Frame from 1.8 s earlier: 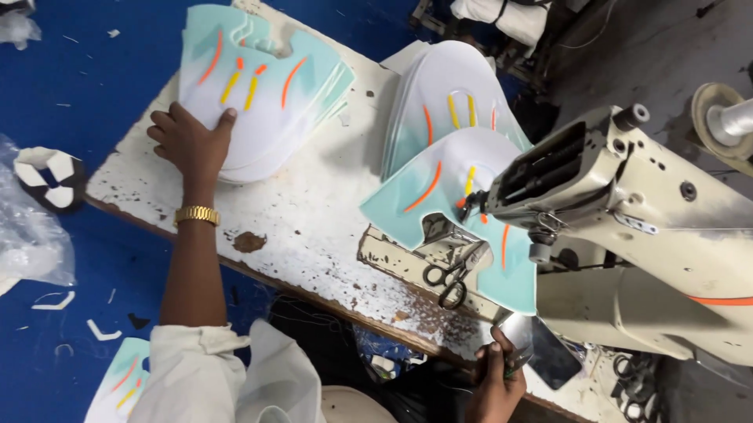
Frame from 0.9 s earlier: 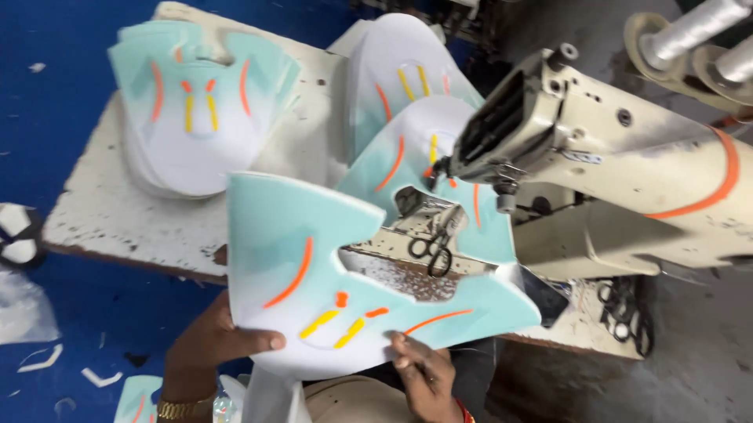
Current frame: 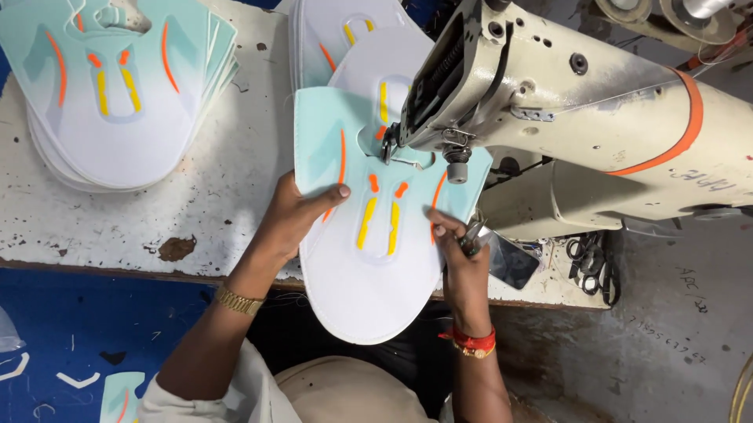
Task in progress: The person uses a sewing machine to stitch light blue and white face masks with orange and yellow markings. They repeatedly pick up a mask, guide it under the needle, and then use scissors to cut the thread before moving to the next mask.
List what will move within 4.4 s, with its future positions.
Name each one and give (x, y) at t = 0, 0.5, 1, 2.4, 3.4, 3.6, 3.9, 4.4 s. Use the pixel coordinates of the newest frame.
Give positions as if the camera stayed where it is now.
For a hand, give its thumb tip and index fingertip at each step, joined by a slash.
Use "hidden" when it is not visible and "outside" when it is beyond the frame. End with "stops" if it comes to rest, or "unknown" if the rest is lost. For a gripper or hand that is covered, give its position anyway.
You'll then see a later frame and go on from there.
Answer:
light blue and white mask with orange and yellow markings: (391, 103) (391, 103) (391, 103) (376, 34) (379, 58) stops
light blue and white mask with orange and yellow markings: (380, 226) (396, 200) (396, 188) (397, 175) (409, 197) (408, 195) (408, 180) (407, 171)
small metal thread snips: (473, 239) (488, 207) (488, 192) hidden (496, 221) (497, 221) (498, 202) (489, 190)
left hand: (347, 193)/(349, 170) (359, 173)/(356, 149) (357, 159)/(353, 135) (336, 55)/(338, 25) (378, 213)/(364, 176) (378, 210)/(366, 176) (382, 197)/(368, 166) (380, 174)/(363, 143)
right hand: (441, 230)/(431, 214) (453, 198)/(446, 188) (459, 188)/(456, 174) (451, 118)/(414, 98) (454, 221)/(453, 198) (452, 219)/(451, 199) (454, 201)/(452, 192) (451, 189)/(450, 174)

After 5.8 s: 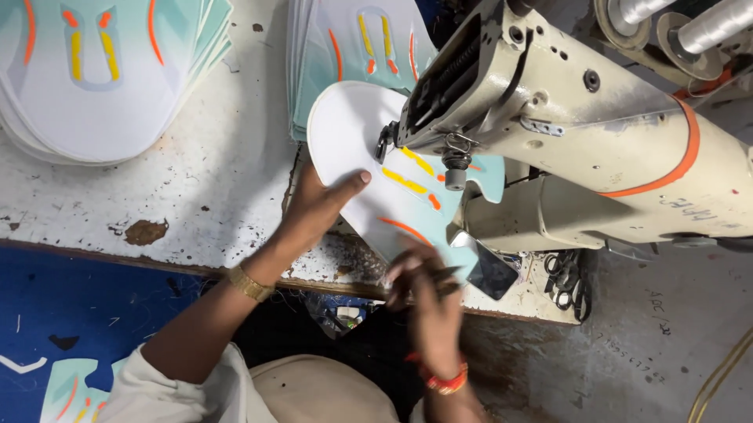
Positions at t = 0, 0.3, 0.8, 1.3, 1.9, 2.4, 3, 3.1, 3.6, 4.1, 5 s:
light blue and white mask with orange and yellow markings: (411, 172) (411, 176) (395, 191) (397, 171) (402, 118) (403, 109) stops
light blue and white mask with orange and yellow markings: (94, 56) (94, 56) (94, 56) (94, 56) (94, 56) (94, 56) (119, 66) (121, 56) (291, 300) (368, 233) (398, 189)
small metal thread snips: (438, 282) (457, 270) (486, 252) (485, 251) (491, 208) (480, 295) (418, 301) (412, 305) (393, 354) (458, 264) (485, 209)
left hand: (365, 174)/(362, 148) (369, 156)/(368, 119) (354, 195)/(341, 115) (355, 160)/(349, 89) (361, 119)/(356, 60) (72, 86)/outside (91, 80)/(3, 47) (86, 66)/(21, 24) (225, 308)/(217, 257) (346, 199)/(345, 176) (368, 159)/(361, 134)
right hand: (415, 261)/(401, 254) (487, 178)/(496, 144) (449, 248)/(450, 219) (454, 237)/(452, 213) (466, 198)/(464, 184) (466, 280)/(466, 261) (399, 288)/(393, 270) (394, 289)/(389, 271) (352, 339)/(345, 314) (427, 248)/(421, 231) (454, 195)/(448, 183)

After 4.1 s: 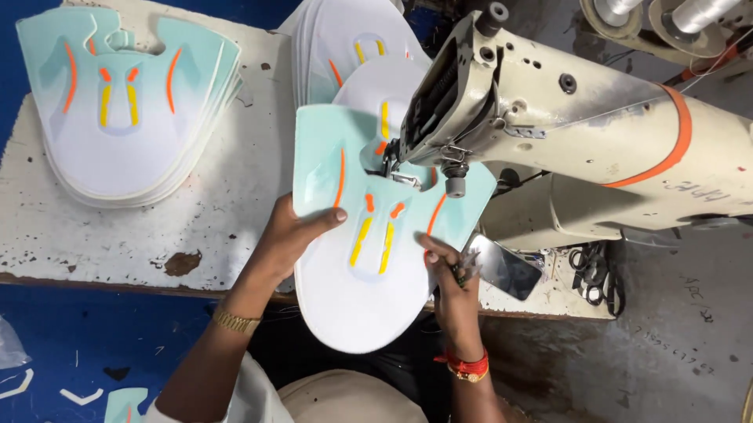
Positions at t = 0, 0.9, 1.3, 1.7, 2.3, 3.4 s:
light blue and white mask with orange and yellow markings: (393, 119) (393, 119) (393, 119) (393, 119) (384, 66) (360, 48)
light blue and white mask with orange and yellow markings: (373, 246) (398, 199) (399, 185) stops
small metal thread snips: (465, 268) (486, 209) (488, 194) (492, 210) hidden (512, 200)
left hand: (344, 215)/(344, 193) (363, 174)/(354, 152) (366, 162)/(350, 129) (308, 111)/(314, 108) (342, 82)/(349, 61) (275, 98)/(228, 74)
right hand: (432, 254)/(425, 238) (454, 199)/(446, 189) (458, 185)/(449, 174) (480, 212)/(487, 186) (479, 196)/(484, 172) (489, 196)/(491, 184)

